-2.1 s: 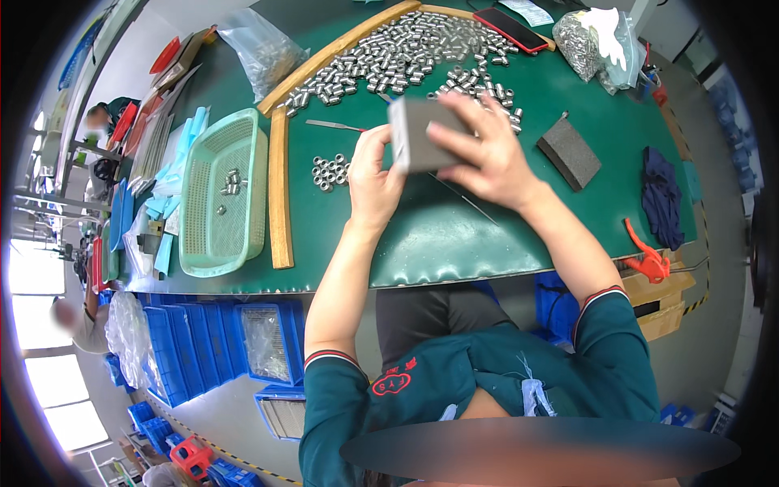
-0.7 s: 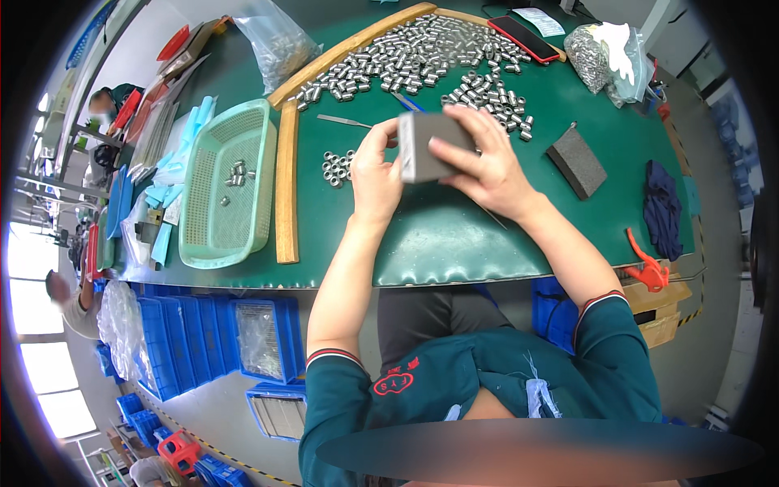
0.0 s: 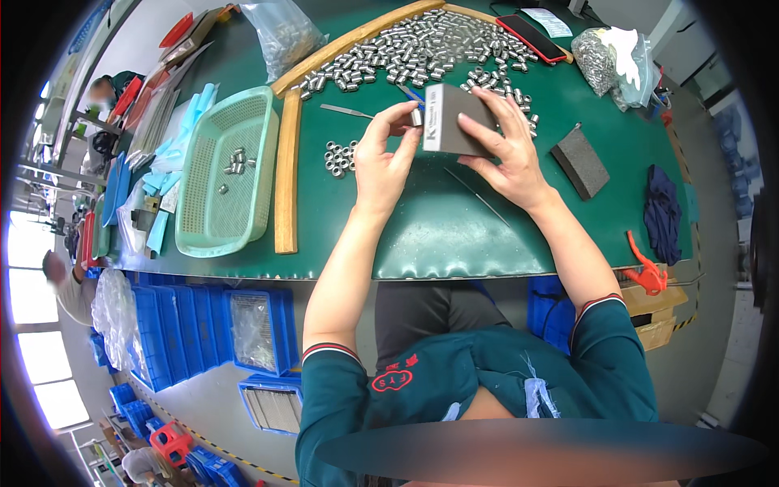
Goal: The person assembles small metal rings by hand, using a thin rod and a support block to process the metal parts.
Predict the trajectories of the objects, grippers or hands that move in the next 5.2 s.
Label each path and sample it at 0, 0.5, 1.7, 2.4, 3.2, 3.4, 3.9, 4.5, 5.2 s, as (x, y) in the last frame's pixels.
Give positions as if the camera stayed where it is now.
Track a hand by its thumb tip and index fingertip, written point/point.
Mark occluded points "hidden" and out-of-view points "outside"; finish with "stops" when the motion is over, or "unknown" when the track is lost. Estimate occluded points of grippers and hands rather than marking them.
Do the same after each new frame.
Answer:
dark grey sanding block with printed edge: (460, 121) (449, 132) (456, 126) (464, 119) (452, 130) (458, 122) (480, 97) (496, 110) (503, 111)
thin needle file with green handle: (476, 195) (476, 195) (476, 195) (476, 195) (476, 195) (476, 195) (476, 195) (476, 195) (458, 177)
small shiny metal ring: (416, 118) hidden (416, 120) (416, 119) (416, 119) (416, 119) (416, 118) (418, 119) (281, 158)
left hand: (417, 129)/(410, 104) (416, 134)/(412, 110) (416, 129)/(412, 105) (417, 129)/(412, 105) (418, 135)/(416, 108) (419, 138)/(419, 113) (418, 125)/(414, 102) (421, 127)/(418, 106) (242, 156)/(238, 150)
right hand: (462, 161)/(452, 119) (460, 165)/(443, 130) (464, 163)/(450, 127) (470, 155)/(458, 122) (462, 167)/(445, 133) (468, 156)/(451, 124) (478, 132)/(476, 93) (494, 128)/(494, 93) (462, 173)/(452, 153)

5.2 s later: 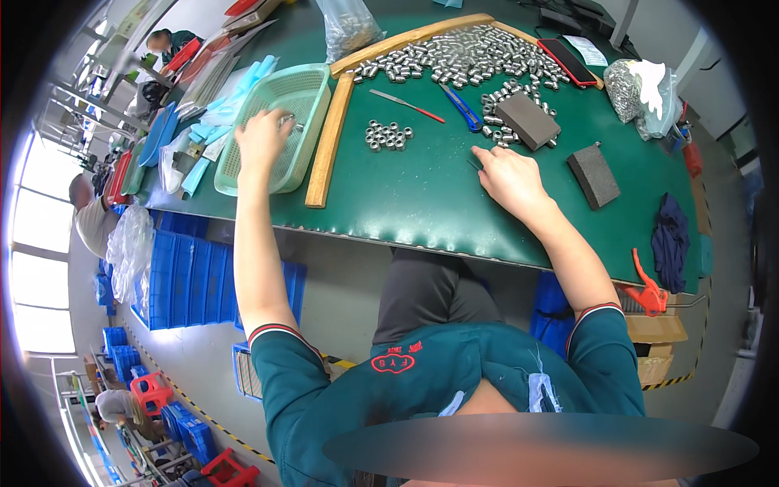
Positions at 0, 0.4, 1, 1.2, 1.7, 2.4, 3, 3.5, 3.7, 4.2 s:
thin needle file with green handle: (477, 168) (497, 148) (493, 141) (518, 128) (523, 129) (548, 126) (521, 134) (531, 129) (527, 134) (524, 112)
small shiny metal ring: (326, 128) (276, 141) stops
small shiny metal ring: hidden hidden (453, 116) (458, 123) (466, 133) (465, 133) (468, 139) stops
left hand: (290, 122)/(286, 117) (403, 139)/(396, 127) (463, 125)/(462, 106) (466, 138)/(466, 115) (471, 143)/(468, 125) (468, 141)/(469, 124) (470, 145)/(473, 127) (466, 145)/(471, 127) (467, 145)/(472, 125) (473, 145)/(476, 123)
right hand: (484, 171)/(477, 152) (482, 148)/(483, 141) (492, 139)/(497, 130) (510, 137)/(521, 124) (522, 145)/(544, 132) (542, 138)/(561, 131) (513, 146)/(525, 136) (517, 145)/(535, 139) (509, 147)/(525, 138) (545, 108)/(543, 102)

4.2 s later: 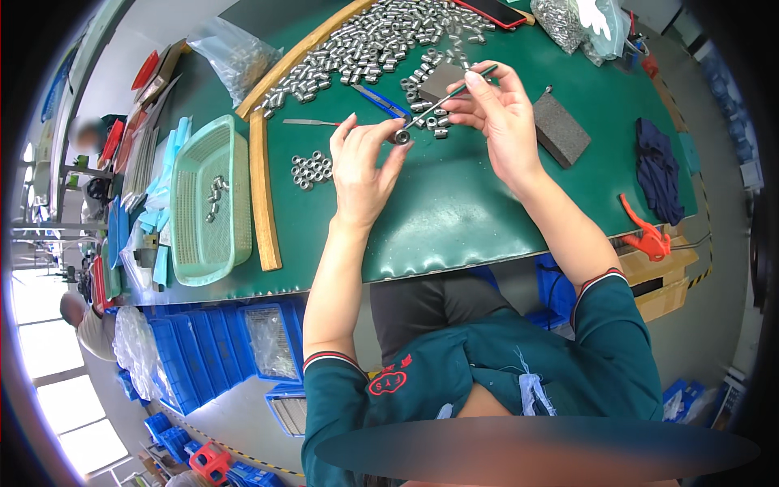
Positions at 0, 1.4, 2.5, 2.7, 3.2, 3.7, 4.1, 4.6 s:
thin needle file with green handle: (449, 96) (452, 158) (443, 153) (440, 153) (455, 150) (464, 126) (451, 141) (447, 146)
small shiny metal ring: (402, 136) (397, 135) (408, 141) (405, 141) (387, 136) (384, 126) (388, 127) (391, 129)
left hand: (408, 144)/(402, 121) (393, 139)/(398, 118) (402, 146)/(404, 127) (401, 146)/(403, 129) (393, 143)/(386, 125) (394, 133)/(377, 113) (400, 136)/(387, 114) (396, 138)/(388, 117)
right hand: (477, 75)/(473, 68) (457, 172)/(473, 171) (433, 162)/(439, 154) (427, 167)/(431, 159) (471, 163)/(488, 158) (466, 137)/(483, 127) (450, 149)/(463, 139) (441, 159)/(453, 147)

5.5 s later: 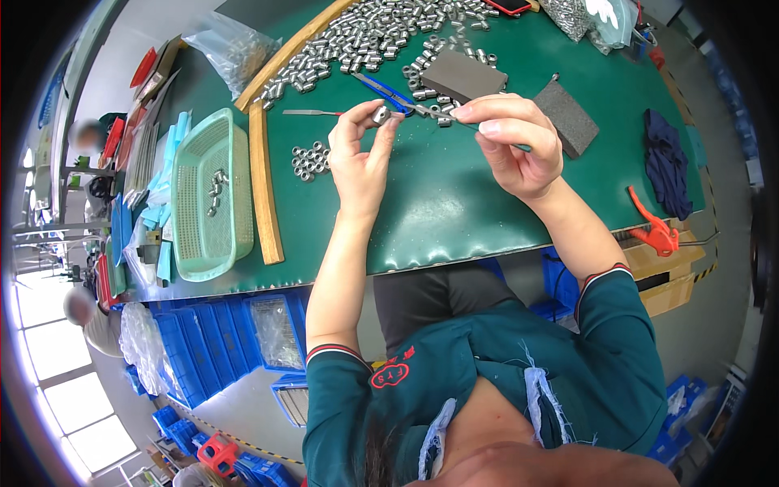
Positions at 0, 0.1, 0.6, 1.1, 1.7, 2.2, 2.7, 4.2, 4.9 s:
thin needle file with green handle: (467, 123) (455, 126) (463, 112) (456, 118) (445, 139) (453, 128) (454, 86) (457, 141) (437, 144)
small shiny metal ring: (381, 116) (383, 115) (394, 114) (386, 114) (393, 117) (393, 119) (394, 122) (401, 126) (405, 131)
left hand: (389, 122)/(377, 105) (389, 122)/(374, 104) (408, 129)/(386, 107) (396, 121)/(378, 107) (401, 125)/(389, 109) (401, 124)/(389, 110) (404, 127)/(394, 106) (405, 132)/(396, 114) (409, 137)/(403, 120)
right hand: (461, 132)/(481, 126) (456, 137)/(475, 131) (465, 118)/(475, 98) (462, 123)/(473, 113) (449, 145)/(457, 141) (454, 139)/(471, 131) (485, 71)/(480, 59) (447, 145)/(460, 136) (423, 149)/(420, 139)

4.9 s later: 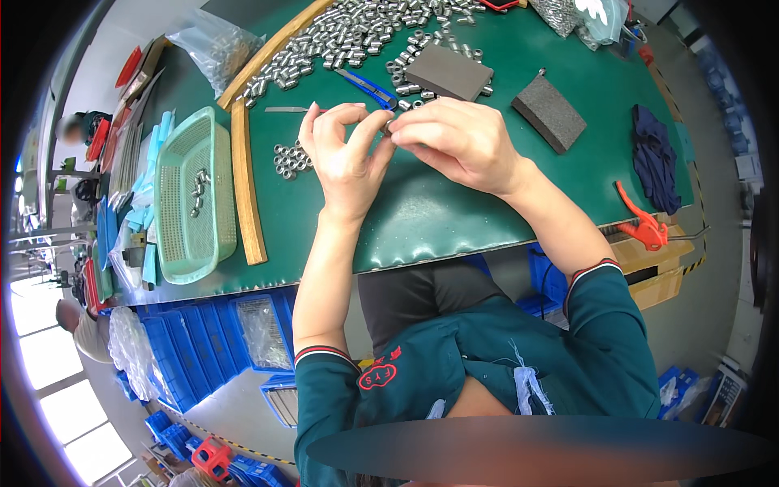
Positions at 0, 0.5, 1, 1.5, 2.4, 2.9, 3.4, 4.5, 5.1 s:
dark grey sanding block with printed edge: (448, 74) (448, 74) (448, 74) (448, 74) (428, 54) (403, 77) (399, 87) (431, 87) (431, 87)
thin needle file with green handle: (420, 140) (443, 144) (402, 129) (403, 171) (396, 180) stops
small shiny metal ring: (388, 127) (380, 125) (343, 108) (358, 111) (364, 101) (360, 106) (362, 107) (403, 119) (403, 120)
left hand: (392, 133)/(386, 115) (384, 128)/(374, 109) (357, 113)/(340, 95) (372, 117)/(351, 100) (371, 111)/(362, 89) (364, 119)/(352, 97) (363, 119)/(355, 101) (403, 133)/(393, 105) (404, 133)/(392, 106)
right hand: (406, 145)/(402, 135) (440, 152)/(456, 149) (410, 124)/(418, 116) (420, 163)/(432, 153) (428, 89)/(427, 36) (420, 117)/(393, 74) (415, 127)/(387, 86) (410, 107)/(387, 120) (411, 107)/(386, 119)

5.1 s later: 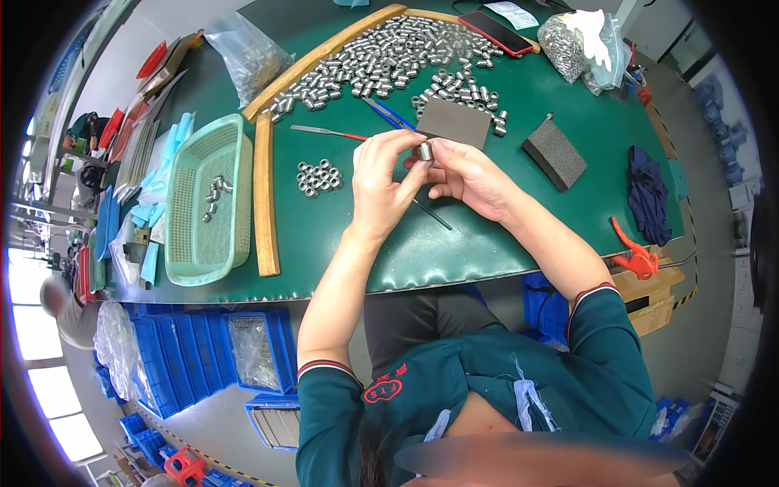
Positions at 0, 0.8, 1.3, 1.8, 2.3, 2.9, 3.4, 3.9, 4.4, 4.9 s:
thin needle file with green handle: (422, 206) (422, 206) (422, 206) (422, 206) (412, 199) (419, 186) (420, 191) (442, 167) (483, 141) (493, 150)
small shiny metal ring: hidden hidden hidden hidden hidden hidden (378, 124) (396, 131) (404, 142) (411, 149)
left hand: (425, 164)/(419, 138) (427, 163)/(422, 138) (426, 162)/(418, 142) (225, 194)/(210, 200) (322, 168)/(311, 165) (343, 172)/(327, 163) (378, 135)/(375, 122) (401, 141)/(401, 116) (408, 153)/(406, 126) (414, 160)/(414, 134)
right hand: (435, 141)/(409, 150) (437, 135)/(410, 152) (432, 140)/(410, 161) (416, 220)/(402, 183) (440, 206)/(417, 187) (418, 175)/(414, 173) (419, 170)/(424, 166) (433, 163)/(437, 163) (497, 131)/(484, 135) (484, 151)/(478, 151)

